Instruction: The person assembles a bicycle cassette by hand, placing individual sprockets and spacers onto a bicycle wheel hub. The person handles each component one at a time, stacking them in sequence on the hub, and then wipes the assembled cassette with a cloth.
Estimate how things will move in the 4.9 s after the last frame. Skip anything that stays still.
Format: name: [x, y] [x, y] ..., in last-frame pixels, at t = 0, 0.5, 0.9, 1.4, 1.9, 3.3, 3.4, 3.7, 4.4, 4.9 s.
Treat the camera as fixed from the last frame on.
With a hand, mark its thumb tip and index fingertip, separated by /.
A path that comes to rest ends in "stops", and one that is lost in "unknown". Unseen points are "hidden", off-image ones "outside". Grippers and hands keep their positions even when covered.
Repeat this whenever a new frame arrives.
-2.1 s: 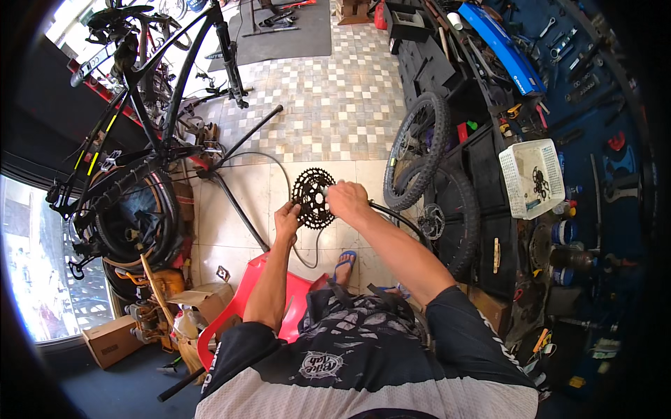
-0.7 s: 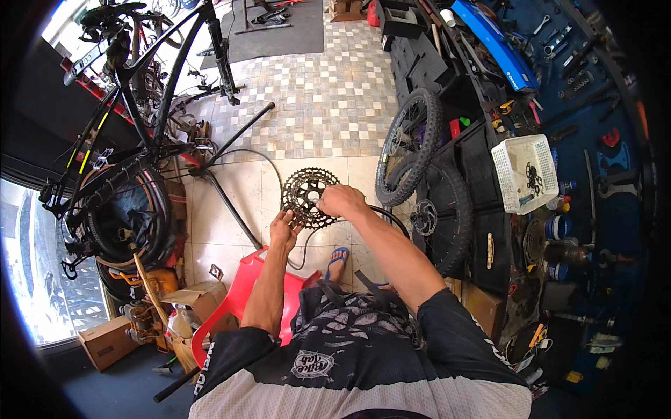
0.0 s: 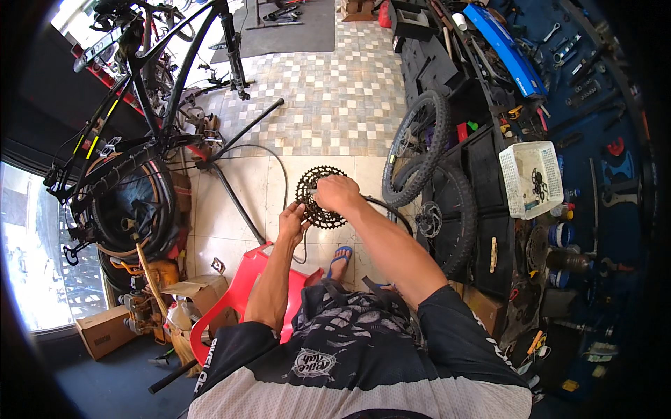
large black cassette sprocket cluster: [323, 197] [322, 190] [307, 177] [307, 174] [314, 181] [324, 188] [324, 188] [326, 184] stops
metal air blow gun with hose: [316, 194] [313, 192] [320, 206] [330, 205] [347, 200] [350, 195] [347, 198] [351, 189] [335, 186] [336, 181]
right hand: [323, 197]/[325, 197] [314, 200]/[325, 200] [321, 210]/[330, 211] [330, 208]/[340, 210] [344, 201]/[353, 205] [352, 202]/[358, 201] [353, 202]/[358, 201] [352, 186]/[363, 191] [339, 190]/[347, 190] [341, 187]/[349, 189]

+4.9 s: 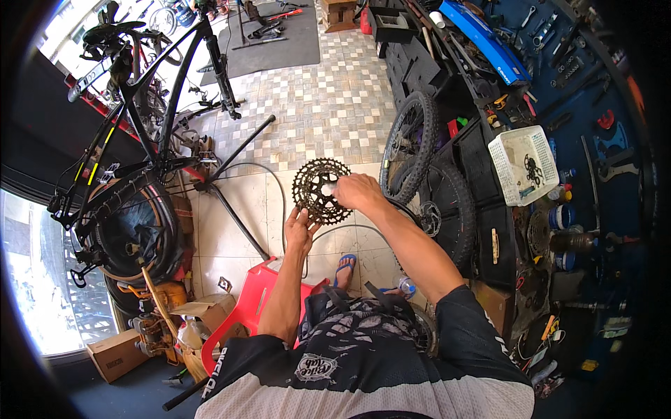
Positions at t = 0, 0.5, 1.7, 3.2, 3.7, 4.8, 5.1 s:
large black cassette sprocket cluster: [322, 191] [327, 195] [321, 188] [331, 195] [337, 197] [325, 188] [332, 189]
metal air blow gun with hose: [329, 190] [339, 175] [353, 195] [340, 176] [325, 176] [342, 163] [364, 178]
left hand: [305, 209]/[305, 204] [308, 212]/[307, 207] [300, 208]/[301, 203] [309, 212]/[311, 207] [315, 210]/[317, 206] [314, 204]/[315, 194] [330, 214]/[316, 195]
right hand: [334, 195]/[343, 197] [342, 177]/[344, 177] [362, 199]/[362, 200] [352, 176]/[351, 176] [335, 176]/[339, 174] [328, 167]/[338, 181] [349, 190]/[354, 191]

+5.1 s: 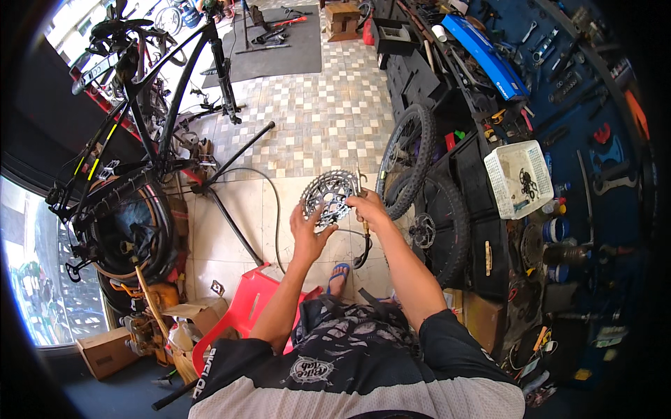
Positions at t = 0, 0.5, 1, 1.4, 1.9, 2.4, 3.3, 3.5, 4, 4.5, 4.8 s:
large black cassette sprocket cluster: [329, 198] [325, 203] [313, 205] [307, 206] [315, 215] [311, 207] [322, 214] [322, 208] [317, 205] [316, 203] [313, 199]
metal air blow gun with hose: [361, 189] [362, 200] [318, 229] [303, 206] [298, 204] [307, 216] [304, 204] [322, 188] [318, 197] [331, 190] [342, 190]
left hand: [326, 223]/[313, 203] [294, 217]/[304, 210] [282, 217]/[294, 212] [279, 212]/[293, 207] [285, 213]/[299, 211] [284, 209]/[294, 205] [289, 206]/[300, 204] [290, 204]/[300, 201] [284, 204]/[293, 200] stops
right hand: [346, 199]/[350, 200] [352, 210]/[365, 197] [320, 240]/[333, 232] [315, 216]/[316, 218] [306, 211]/[312, 209] [309, 217]/[321, 214] [311, 201]/[320, 199] [326, 190]/[331, 189] [321, 192]/[330, 192] [329, 193]/[339, 192] [338, 193]/[348, 194]

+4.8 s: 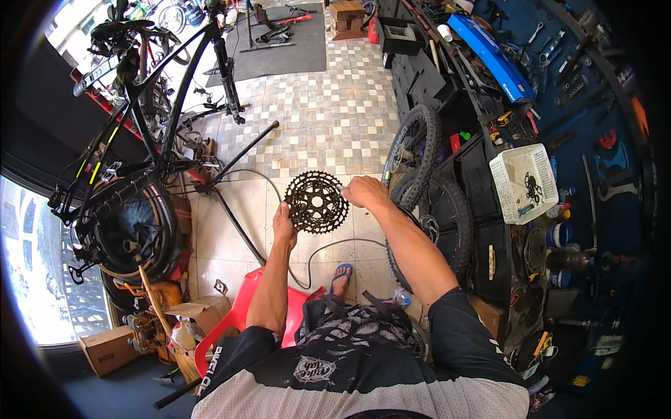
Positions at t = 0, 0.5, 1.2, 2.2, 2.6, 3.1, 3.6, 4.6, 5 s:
large black cassette sprocket cluster: [317, 201] [315, 197] [322, 199] [324, 204] [325, 203] [323, 203] [324, 203] [331, 210] [331, 211]
metal air blow gun with hose: [345, 193] [347, 205] [315, 209] [316, 206] [320, 220] [325, 216] [330, 212] [323, 205] [320, 212]
left hand: [284, 202]/[293, 197] [284, 199]/[293, 194] [291, 199]/[302, 195] [293, 198]/[305, 196] [296, 197]/[306, 196] [292, 200]/[303, 196] [293, 199]/[304, 196] [300, 202]/[309, 199] [300, 203]/[310, 201]
right hand: [341, 196]/[352, 197] [345, 205]/[358, 210] [317, 214]/[328, 213] [328, 218]/[332, 216] [322, 221]/[334, 220] [334, 220]/[340, 219] [331, 218]/[342, 218] [328, 208]/[338, 205] [325, 213]/[337, 211]

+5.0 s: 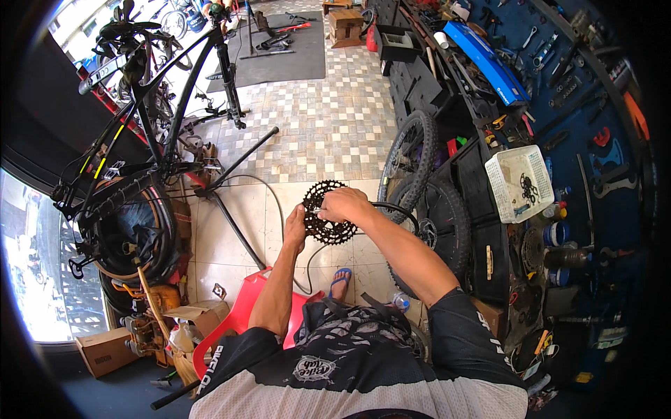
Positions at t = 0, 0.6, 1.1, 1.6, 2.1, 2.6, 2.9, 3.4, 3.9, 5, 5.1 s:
large black cassette sprocket cluster: [331, 213] [330, 212] [325, 205] [327, 205] [348, 224] [411, 239] [487, 249] [530, 177] [508, 161] [516, 166] [516, 166]
metal air blow gun with hose: [321, 213] [352, 196] [357, 212] [353, 222] [364, 217] [427, 314] [426, 334] [442, 343] [450, 351] [479, 354] [484, 351]
left hand: [301, 205]/[310, 203] [297, 204]/[308, 201] [292, 202]/[302, 199] [295, 203]/[305, 199] [328, 203]/[333, 206] [404, 239]/[411, 225] [466, 260]/[482, 240] [511, 196]/[527, 191] [488, 175]/[502, 174] [522, 296]/[530, 288] [527, 294]/[531, 287]
right hand: [326, 213]/[337, 212] [354, 200]/[359, 200] [366, 212]/[367, 212] [355, 233]/[361, 228] [366, 230]/[370, 228] [424, 318]/[424, 319] [423, 335]/[423, 336] [441, 342]/[439, 343] [450, 349]/[448, 349] [478, 356]/[480, 351] [482, 355]/[485, 350]

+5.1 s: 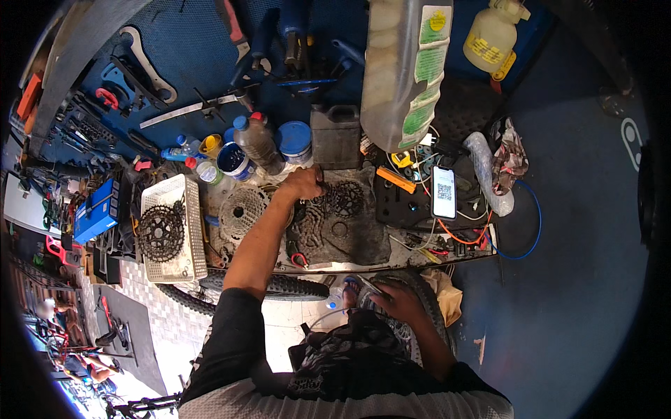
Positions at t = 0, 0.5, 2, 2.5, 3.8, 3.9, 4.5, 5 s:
metal air blow gun with hose: [374, 289] [365, 291] [241, 389] [221, 387] [228, 392] [217, 386] [221, 396] [197, 374]
small black sprocket: [324, 190] [308, 172] [224, 391] [222, 378] [223, 384] [224, 383] [213, 381] [210, 388]
left hand: [321, 193]/[316, 178] [304, 172]/[308, 164] [221, 397]/[220, 392] [218, 383]/[216, 379] [224, 391]/[223, 389] [224, 391]/[223, 388] [219, 388]/[218, 389] [217, 392]/[216, 389]
right hand: [374, 299]/[375, 282] [365, 301]/[367, 286] [244, 392]/[245, 382] [223, 391]/[225, 382] [229, 392]/[231, 383] [219, 388]/[220, 380] [225, 398]/[225, 389] [207, 384]/[204, 373]

